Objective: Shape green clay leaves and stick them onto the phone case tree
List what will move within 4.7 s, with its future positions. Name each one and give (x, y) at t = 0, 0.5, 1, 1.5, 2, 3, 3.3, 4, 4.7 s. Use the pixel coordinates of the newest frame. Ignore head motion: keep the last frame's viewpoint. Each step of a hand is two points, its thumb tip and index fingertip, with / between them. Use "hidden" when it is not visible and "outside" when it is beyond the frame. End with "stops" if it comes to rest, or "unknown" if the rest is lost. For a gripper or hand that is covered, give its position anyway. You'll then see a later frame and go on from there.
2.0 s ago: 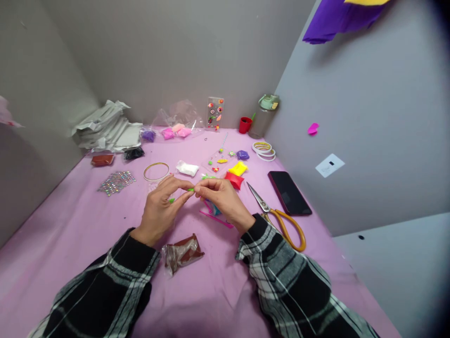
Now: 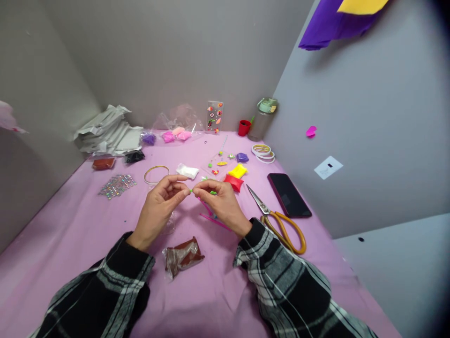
left hand: (190, 190)/(188, 179) (189, 189)/(188, 179) (190, 190)/(188, 180) (190, 189)/(187, 180) (189, 189)/(188, 179) (190, 190)/(188, 181) (190, 188)/(189, 181) (190, 189)/(190, 194) (192, 191)/(191, 195)

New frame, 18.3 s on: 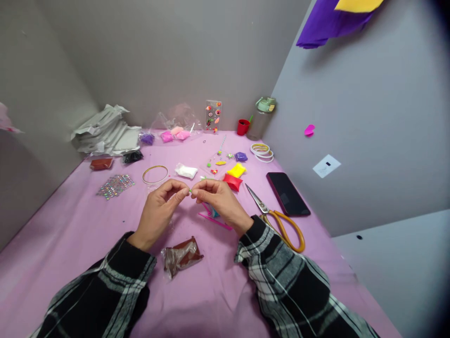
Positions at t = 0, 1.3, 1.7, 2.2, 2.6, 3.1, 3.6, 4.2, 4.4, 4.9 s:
small piece of green clay: (190, 192) (192, 189) (181, 188) (168, 186) hidden hidden hidden hidden hidden hidden
left hand: (189, 189)/(188, 193) (189, 191)/(189, 193) (177, 182)/(175, 208) (171, 185)/(169, 189) (168, 193)/(170, 205) (163, 187)/(162, 209) (171, 191)/(176, 197) (172, 192)/(167, 212) (173, 191)/(173, 202) (171, 190)/(173, 194)
right hand: (191, 192)/(192, 193) (192, 187)/(192, 195) (192, 184)/(192, 194) (178, 184)/(177, 188) (182, 188)/(177, 195) (172, 201)/(167, 205) (174, 201)/(168, 206) (176, 200)/(171, 205) stops

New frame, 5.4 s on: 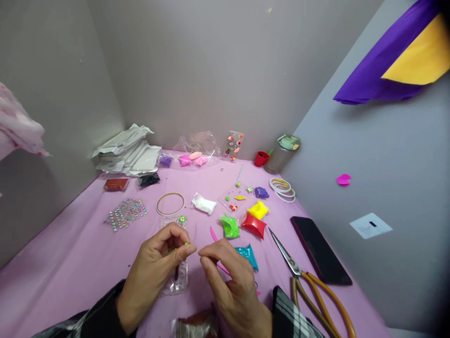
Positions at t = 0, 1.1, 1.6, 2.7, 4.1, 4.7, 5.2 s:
left hand: (195, 242)/(186, 249) (184, 228)/(187, 229) (182, 226)/(177, 235) (191, 234)/(184, 255) (184, 229)/(177, 245) (196, 245)/(192, 237) (189, 235)/(182, 261)

